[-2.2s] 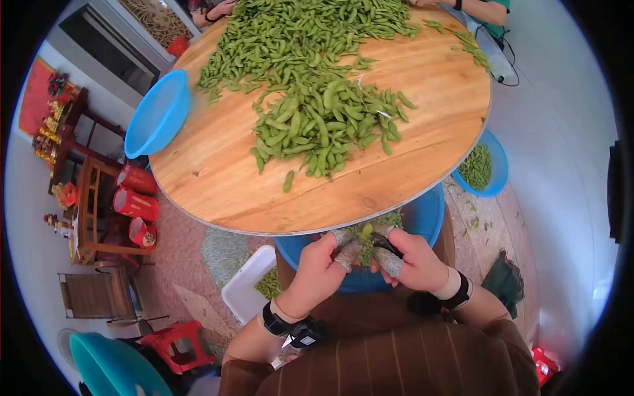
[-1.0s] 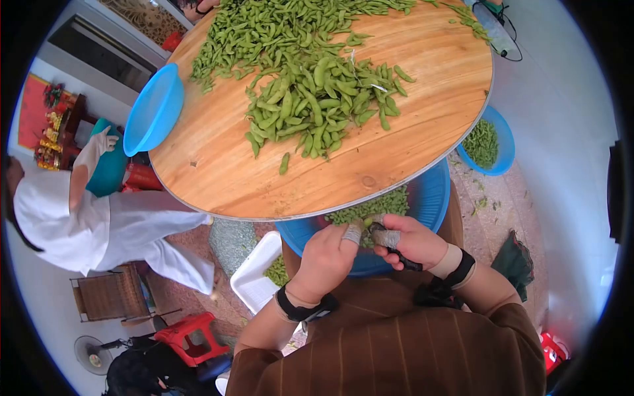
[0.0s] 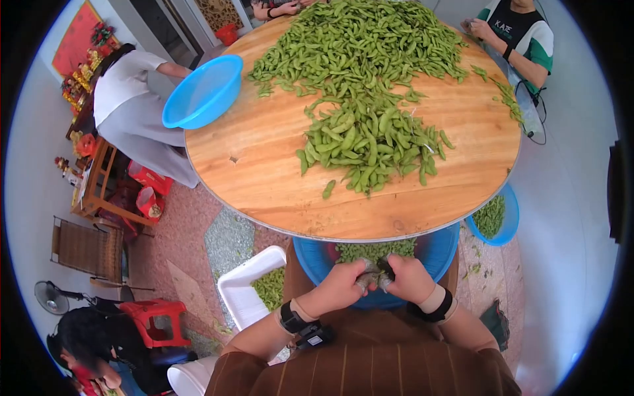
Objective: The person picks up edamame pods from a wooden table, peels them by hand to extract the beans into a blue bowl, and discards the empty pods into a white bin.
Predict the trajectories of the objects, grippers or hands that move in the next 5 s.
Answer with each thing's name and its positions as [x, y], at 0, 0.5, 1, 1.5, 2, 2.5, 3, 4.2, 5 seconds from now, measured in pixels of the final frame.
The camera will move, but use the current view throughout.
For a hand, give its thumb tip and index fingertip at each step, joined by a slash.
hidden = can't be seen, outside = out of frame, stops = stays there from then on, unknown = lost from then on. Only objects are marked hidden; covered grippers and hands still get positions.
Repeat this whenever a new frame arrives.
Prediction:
small black peeling tool: [385, 268] [385, 268] [394, 269] [402, 266] [403, 260] [401, 265] [408, 271] [408, 262] [417, 267]
green edamame pod: [372, 276] [331, 273] hidden hidden hidden hidden hidden hidden hidden
green edamame pod: [329, 189] [329, 189] [329, 189] [324, 185] [379, 269] [382, 261] [389, 269] [386, 272] [392, 285]
left hand: [361, 280]/[375, 277] [317, 278]/[326, 274] [313, 286]/[317, 281] [328, 210]/[328, 190] [369, 279]/[373, 259] [372, 273]/[380, 262] [377, 274]/[389, 275] [382, 283]/[384, 274] [381, 270]/[389, 274]
right hand: [385, 279]/[390, 268] [377, 275]/[381, 267] [383, 277]/[388, 269] [393, 272]/[403, 271] [390, 267]/[389, 270] [398, 274]/[391, 271] [403, 276]/[386, 262] [394, 274]/[395, 273] [407, 279]/[403, 277]

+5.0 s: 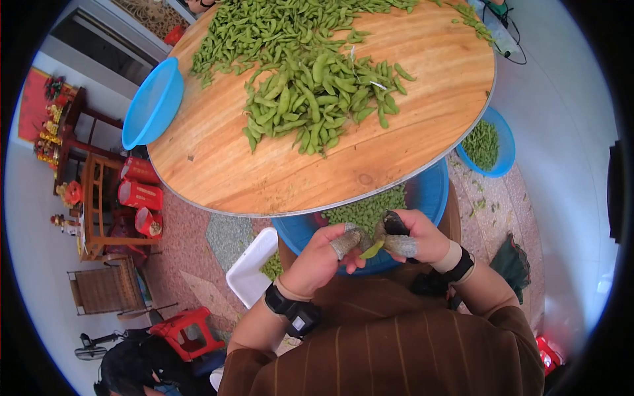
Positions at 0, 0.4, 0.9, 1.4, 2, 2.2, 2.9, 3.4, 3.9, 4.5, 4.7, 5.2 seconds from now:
small black peeling tool: [394, 225] [392, 219] [391, 219] [385, 227] [385, 228] [379, 226] [367, 233] [334, 225] [338, 227] [511, 180] [473, 196] [403, 225]
green edamame pod: [371, 249] [373, 243] [367, 234] [371, 238] [364, 236] [362, 237] [347, 249] hidden hidden hidden hidden hidden
green edamame pod: hidden hidden hidden hidden hidden hidden hidden hidden hidden [248, 140] [235, 142] [371, 221]
left hand: [355, 235]/[367, 236] [372, 257]/[370, 238] [362, 248]/[370, 240] [360, 248]/[366, 241] [342, 243]/[354, 234] [344, 241]/[354, 237] [337, 249]/[343, 248] [260, 292]/[252, 285] [259, 276]/[257, 271] [249, 149]/[243, 144] [247, 159]/[239, 154] [361, 247]/[367, 224]
right hand: [384, 241]/[381, 239] [379, 236]/[380, 234] [378, 237]/[379, 237] [376, 247]/[384, 238] [382, 235]/[389, 228] [376, 238]/[383, 230] [370, 246]/[369, 234] [340, 234]/[340, 226] [338, 240]/[345, 228] [503, 180]/[505, 179] [471, 201]/[467, 192] [406, 239]/[383, 214]

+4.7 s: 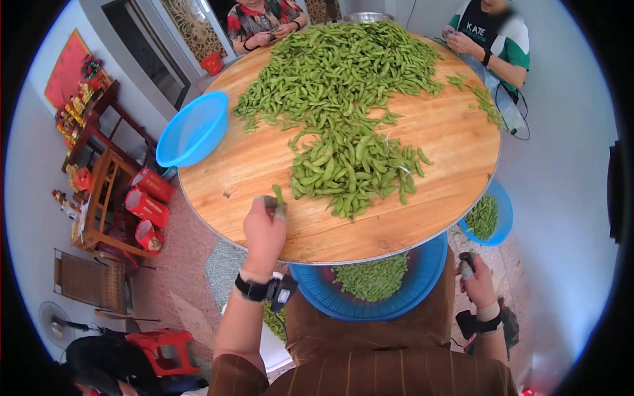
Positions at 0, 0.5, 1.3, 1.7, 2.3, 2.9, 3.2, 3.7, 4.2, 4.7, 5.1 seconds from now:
small black peeling tool: [467, 261] [409, 281] [403, 289] [403, 288] [394, 285] [391, 278] [395, 277] [390, 287] stops
green edamame pod: [278, 194] [384, 276] [384, 281] [386, 289] [375, 284] [374, 285] [368, 291] [370, 293] [371, 296] [373, 298] [355, 288]
left hand: [286, 210]/[280, 205] [373, 296]/[380, 278] [369, 294]/[378, 282] [375, 296]/[382, 297] [371, 291]/[368, 286] [368, 296]/[372, 298] [364, 297]/[369, 295] [376, 310]/[377, 270] [376, 307]/[376, 262] [368, 308]/[373, 293] [337, 305]/[340, 279]
right hand: [464, 265]/[462, 258] [410, 291]/[394, 272] [401, 299]/[386, 281] [401, 297]/[383, 284] [389, 292]/[377, 284] [387, 288]/[384, 289] [388, 287]/[396, 277] [375, 300]/[371, 299] [382, 295]/[376, 286] [379, 297]/[379, 287] [395, 292]/[391, 283]

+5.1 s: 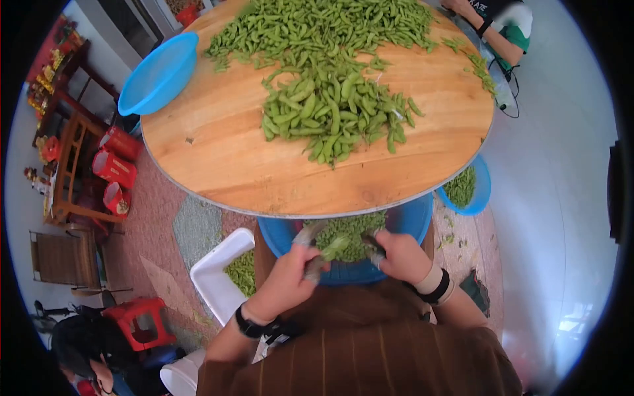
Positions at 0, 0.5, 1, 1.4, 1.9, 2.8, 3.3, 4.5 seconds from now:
small black peeling tool: [373, 244] [408, 128] [526, 122] [428, 103] [446, 65] [485, 53] [542, 189] [400, 260]
small heap of edamame pods: [335, 113] [335, 113] [341, 107] [348, 109] [357, 112] [363, 114] [346, 116] [346, 116]
left hand: [314, 267]/[317, 236] [246, 247]/[244, 228] [286, 90]/[275, 83] [314, 122]/[292, 94] [340, 112]/[322, 77] [353, 78]/[345, 68] [349, 160]/[351, 140] [352, 286]/[360, 274]
right hand: [378, 254]/[374, 243] [414, 144]/[414, 133] [516, 115]/[508, 98] [416, 116]/[425, 100] [423, 71]/[427, 70] [463, 45]/[462, 45] [537, 189]/[544, 188] [378, 278]/[379, 257]

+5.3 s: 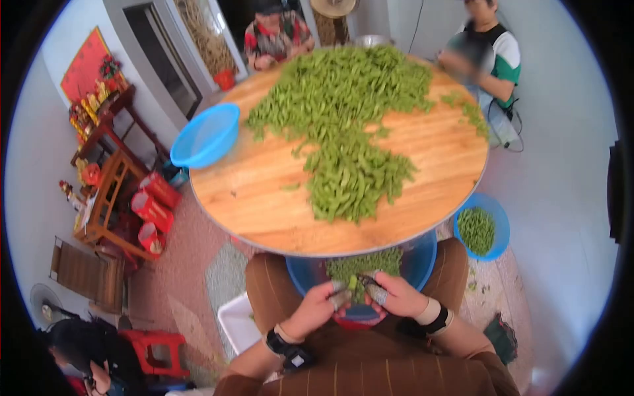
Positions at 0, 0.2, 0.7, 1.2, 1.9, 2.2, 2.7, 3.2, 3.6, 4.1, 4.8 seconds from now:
small black peeling tool: [369, 282] [367, 282] [371, 278] [381, 276] [381, 276] [381, 281] [384, 266] [386, 268] [385, 275] [382, 273] [387, 271]
green edamame pod: [353, 283] [353, 278] [357, 274] [372, 276] [368, 276] [367, 282] [366, 269] [372, 265] [371, 274] [370, 271] [368, 278]
left hand: [348, 292]/[352, 296] [350, 289]/[355, 291] [355, 286]/[363, 287] [366, 287]/[366, 292] [361, 292]/[368, 282] [354, 292]/[361, 282] [357, 271]/[360, 279] [365, 279]/[369, 283] [363, 289]/[366, 285] [359, 284]/[359, 275] [357, 289]/[362, 290]
right hand: [370, 291]/[365, 290] [370, 296]/[357, 283] [373, 290]/[360, 281] [378, 285]/[366, 277] [377, 285]/[368, 275] [379, 291]/[370, 283] [380, 271]/[380, 275] [386, 277]/[381, 276] [383, 281]/[372, 274] [382, 282]/[374, 280] [379, 274]/[382, 279]

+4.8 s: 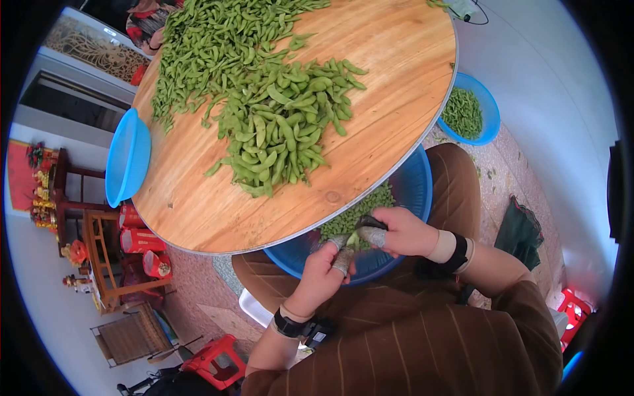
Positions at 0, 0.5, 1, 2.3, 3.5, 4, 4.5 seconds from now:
green edamame pod: [353, 240] [350, 247] [350, 244] [358, 257] hidden hidden hidden
green edamame pod: hidden hidden hidden hidden [338, 232] [346, 235] [352, 228]
left hand: [345, 256]/[351, 255] [335, 255]/[345, 247] [338, 256]/[345, 245] [353, 262]/[362, 260] [340, 246]/[338, 231] [348, 257]/[341, 241] [347, 251]/[351, 235]
right hand: [364, 233]/[371, 235] [356, 252]/[366, 248] [360, 242]/[367, 233] [359, 247]/[363, 245] [356, 245]/[360, 236] [356, 242]/[354, 239] [359, 234]/[359, 232]

